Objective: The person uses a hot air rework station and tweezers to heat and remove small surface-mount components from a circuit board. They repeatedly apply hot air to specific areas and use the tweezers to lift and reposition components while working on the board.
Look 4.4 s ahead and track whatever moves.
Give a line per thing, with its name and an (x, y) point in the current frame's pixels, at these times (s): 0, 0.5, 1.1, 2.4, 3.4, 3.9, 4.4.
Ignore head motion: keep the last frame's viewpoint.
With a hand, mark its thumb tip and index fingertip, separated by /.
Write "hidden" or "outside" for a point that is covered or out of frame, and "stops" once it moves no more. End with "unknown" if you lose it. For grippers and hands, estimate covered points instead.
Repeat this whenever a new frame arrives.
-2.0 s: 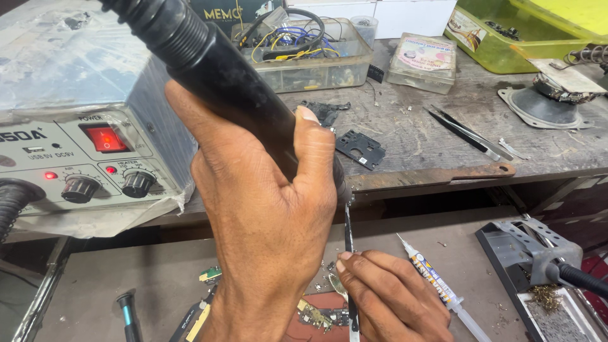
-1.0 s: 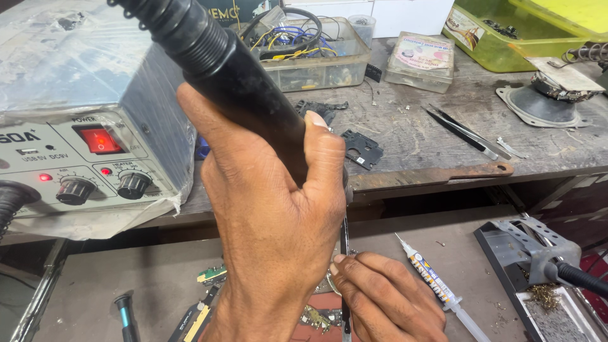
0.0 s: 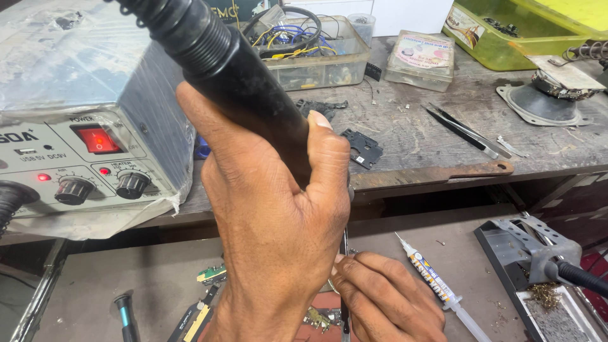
black hot air gun handle: (257, 97) (250, 96) (236, 94) (238, 95) (236, 96) (233, 95) (224, 95)
left hand: (320, 116)/(245, 83) (313, 112)/(225, 66) (301, 102)/(199, 50) (299, 111)/(234, 89) (297, 111)/(229, 88) (293, 109)/(217, 79) (288, 104)/(208, 69)
right hand: (337, 273)/(336, 266) (337, 269)/(336, 267) (337, 270)/(336, 269) (341, 274)/(332, 265) (349, 276)/(338, 270) stops

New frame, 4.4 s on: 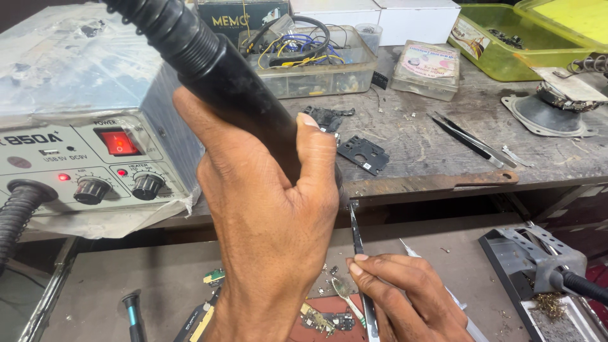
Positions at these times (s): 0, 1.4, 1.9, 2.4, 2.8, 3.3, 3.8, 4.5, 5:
black hot air gun handle: (251, 103) (239, 102) (235, 101) (223, 97) (210, 95) stops
black metal tweezers: (362, 273) (409, 243) (417, 265) (402, 265) (398, 263) (394, 268) (389, 265) (387, 265) (381, 267)
small black surface-mount component: (354, 203) (383, 189) stops
left hand: (309, 112)/(237, 78) (299, 113)/(228, 83) (294, 112)/(215, 79) (283, 112)/(199, 76) (275, 107)/(177, 58) (271, 105)/(181, 58) (269, 109)/(155, 52) (272, 110)/(179, 58) (271, 116)/(184, 69)
right hand: (360, 282)/(352, 268) (392, 233)/(407, 229) (391, 246)/(410, 248) (379, 251)/(396, 260) (376, 249)/(394, 258) (373, 258)/(391, 267) (372, 254)/(386, 258) (369, 255)/(382, 261) (357, 258)/(383, 261)

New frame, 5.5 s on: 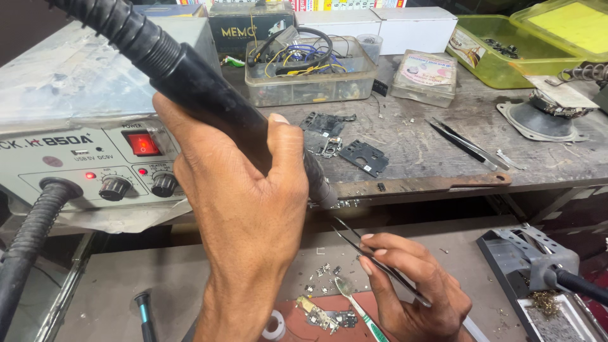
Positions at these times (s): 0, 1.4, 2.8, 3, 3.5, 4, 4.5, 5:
black hot air gun handle: (228, 108) (222, 117) (207, 117) (206, 118) (207, 121) (205, 123) (191, 121) (198, 124)
black metal tweezers: (382, 261) (431, 227) (429, 217) (435, 216) (422, 222) (421, 227) stops
left hand: (277, 121)/(199, 78) (270, 136)/(182, 92) (252, 133)/(165, 85) (255, 130)/(167, 87) (254, 131)/(164, 81) (253, 124)/(188, 93) (224, 110)/(182, 93) (228, 102)/(196, 97)
right hand: (363, 253)/(382, 249) (412, 225)/(424, 213) (412, 218)/(426, 206) (418, 219)/(433, 205) (406, 224)/(424, 216) (403, 227)/(420, 217) stops

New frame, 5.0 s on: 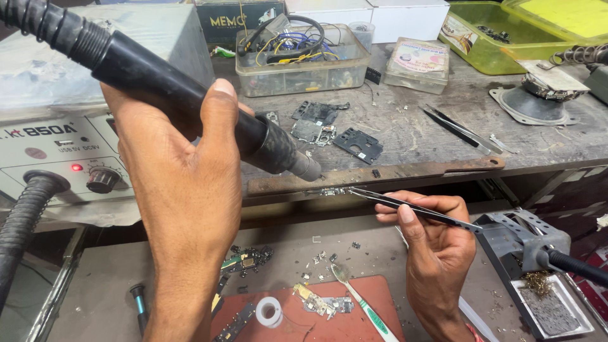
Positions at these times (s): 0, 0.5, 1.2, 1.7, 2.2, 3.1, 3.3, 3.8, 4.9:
black hot air gun handle: (192, 103) (209, 103) (226, 109) (224, 109) (226, 109) (240, 112) stops
black metal tweezers: (415, 208) (409, 207) (407, 205) (408, 199) stops
left hand: (221, 79)/(189, 76) (233, 87)/(206, 91) (248, 99)/(219, 102) (246, 92)/(212, 83) (249, 94)/(221, 93) (262, 101)/(232, 98) (262, 95)/(230, 98) (263, 96)/(229, 95) (266, 99)/(238, 107)
right hand: (404, 209)/(413, 201) (398, 210)/(408, 202) (398, 209)/(405, 200) (404, 204)/(407, 189) (401, 204)/(403, 190) stops

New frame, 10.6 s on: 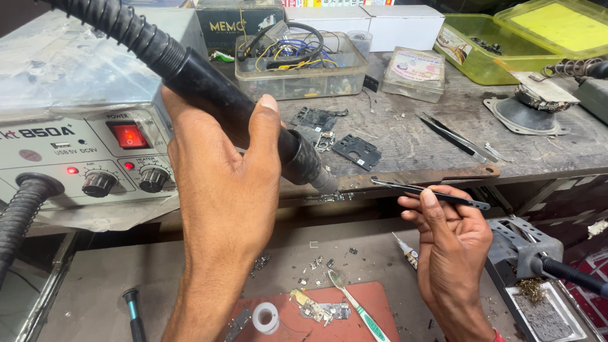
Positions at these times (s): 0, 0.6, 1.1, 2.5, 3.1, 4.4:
left hand: (266, 106)/(235, 105) (267, 104)/(233, 104) (268, 100)/(236, 103) (267, 105)/(232, 102) (267, 103)/(228, 95) (266, 103)/(227, 94)
right hand: (429, 197)/(430, 188) (434, 195)/(430, 191) (430, 198)/(423, 199) (430, 197)/(434, 190) stops

